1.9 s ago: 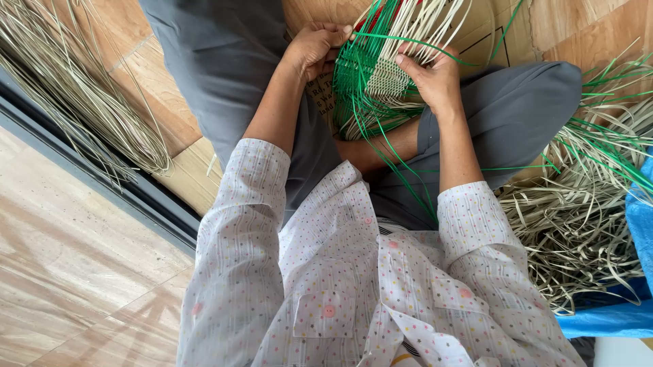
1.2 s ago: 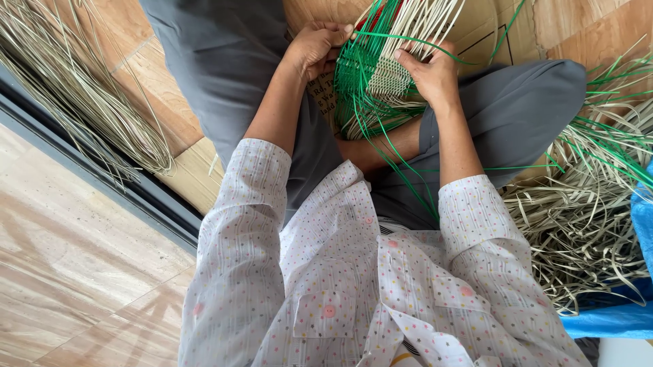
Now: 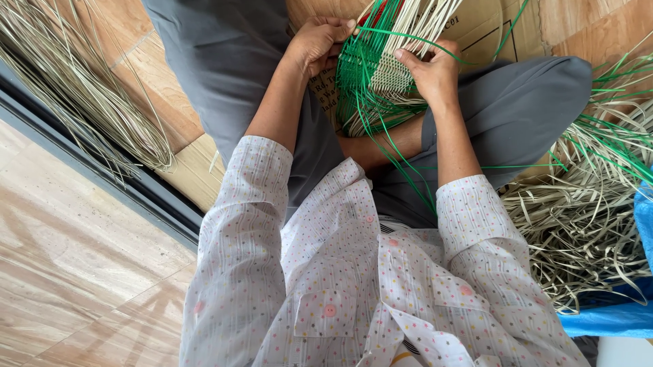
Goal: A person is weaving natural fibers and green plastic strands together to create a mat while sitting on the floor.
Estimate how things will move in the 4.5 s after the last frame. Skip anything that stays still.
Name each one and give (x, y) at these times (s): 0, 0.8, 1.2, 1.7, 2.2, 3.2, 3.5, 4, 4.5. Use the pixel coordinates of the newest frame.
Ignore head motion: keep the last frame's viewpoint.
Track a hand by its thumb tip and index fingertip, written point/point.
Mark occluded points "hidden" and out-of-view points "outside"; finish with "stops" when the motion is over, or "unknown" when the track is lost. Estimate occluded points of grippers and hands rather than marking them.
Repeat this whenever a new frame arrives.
right hand: (396, 51)/(400, 46) (397, 45)/(402, 46) (402, 41)/(395, 42) (400, 42)/(396, 42) (403, 30)/(409, 28) (411, 51)/(412, 49) (398, 51)/(395, 50) stops

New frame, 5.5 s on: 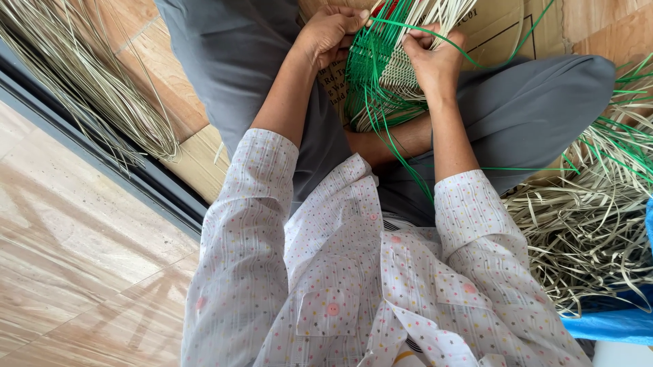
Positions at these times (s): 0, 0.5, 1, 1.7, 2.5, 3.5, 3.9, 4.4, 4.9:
right hand: (408, 36)/(409, 36) (401, 34)/(406, 38) (413, 38)/(407, 39) (409, 28)/(408, 26) (409, 32)/(408, 28) (417, 43)/(414, 39) (403, 47)/(394, 40) (402, 31)/(402, 21) (405, 30)/(403, 20)

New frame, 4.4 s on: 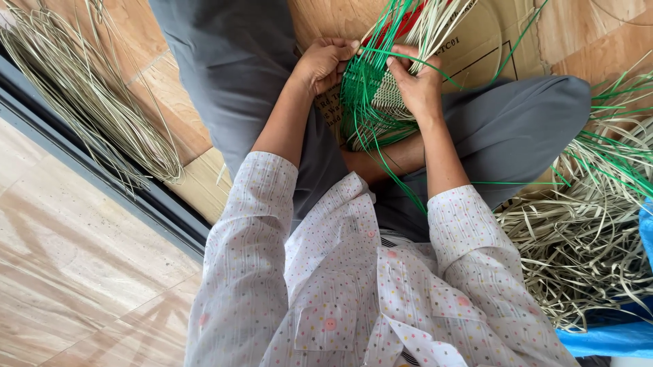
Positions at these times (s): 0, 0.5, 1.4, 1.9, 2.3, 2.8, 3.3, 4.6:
right hand: (390, 58)/(389, 49) (393, 57)/(391, 48) (389, 64)/(388, 56) (391, 53)/(394, 55) (388, 63)/(386, 56) (388, 52)/(393, 51) (387, 59)/(388, 64) (387, 61)/(381, 59)

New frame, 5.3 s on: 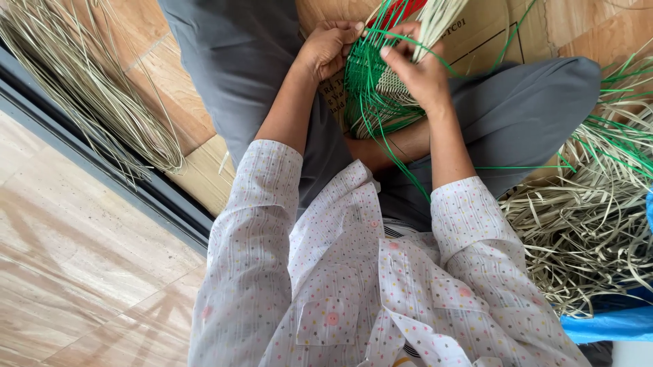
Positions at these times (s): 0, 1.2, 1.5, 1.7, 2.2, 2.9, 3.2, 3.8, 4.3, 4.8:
green and beige woven mat: (383, 75) (394, 69) (389, 69) (390, 69) (386, 73) (387, 71) (388, 71) (383, 71) (397, 68) (388, 73)
long green plastic strand: (426, 48) (447, 41) (441, 34) (527, 39) (512, 56) (504, 61) (504, 58) (486, 59) (429, 67) (430, 72)
left hand: (365, 26)/(368, 28) (372, 15)/(374, 28) (369, 15)/(370, 24) (371, 17)/(369, 27) (370, 18)/(369, 28) (377, 25)/outside (383, 1)/outside (381, 35)/(386, 24) (405, 24)/(426, 16) (413, 57)/(416, 61)
right hand: (383, 51)/(389, 39) (505, 321)/(533, 332) (483, 26)/outside (367, 20)/(402, 39) (382, 36)/(382, 39) (387, 45)/(386, 52) (387, 46)/(386, 52) (400, 59)/(400, 61) (442, 68)/(442, 72) (443, 72)/(462, 74)

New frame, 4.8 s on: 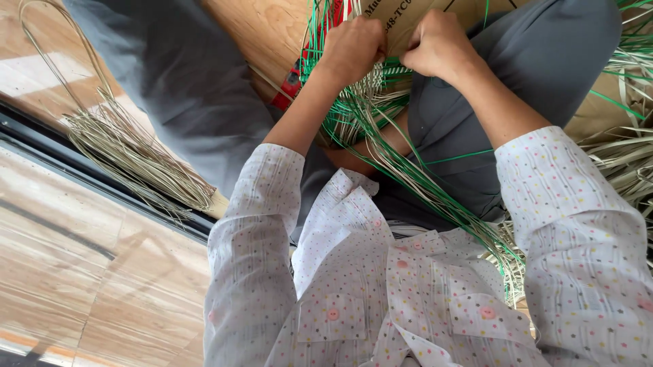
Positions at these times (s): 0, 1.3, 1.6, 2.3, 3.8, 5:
green and beige woven mat: (352, 80) (350, 81) (352, 83) (351, 87) (337, 87) (345, 83)
long green plastic strand: (396, 63) (390, 65) (392, 64) (399, 74) (374, 60) (374, 60)
right hand: (413, 57)/(431, 54) (393, 54)/(393, 66) (392, 53)/(389, 62) (411, 76)/(416, 83) outside (553, 107)/(552, 103)

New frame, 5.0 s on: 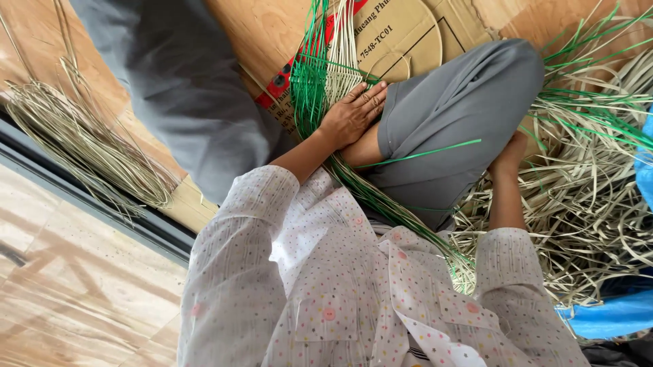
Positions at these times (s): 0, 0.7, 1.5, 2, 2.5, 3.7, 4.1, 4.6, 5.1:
left hand: (375, 119)/(390, 100) (296, 56)/(294, 51) (307, 54)/(308, 44) (304, 55)/(302, 42) (304, 59)/(299, 56) (321, 69)/(313, 37) (328, 69)/(323, 37) (328, 71)/(318, 48) (330, 69)/(324, 40)
right hand: (492, 128)/(492, 124) (368, 54)/(374, 31) (339, 45)/(342, 40) outside/(326, 23) (313, 60)/(331, 44) (329, 74)/(328, 56) (336, 77)/(338, 61) (339, 76)/(331, 57) (356, 79)/(367, 65)

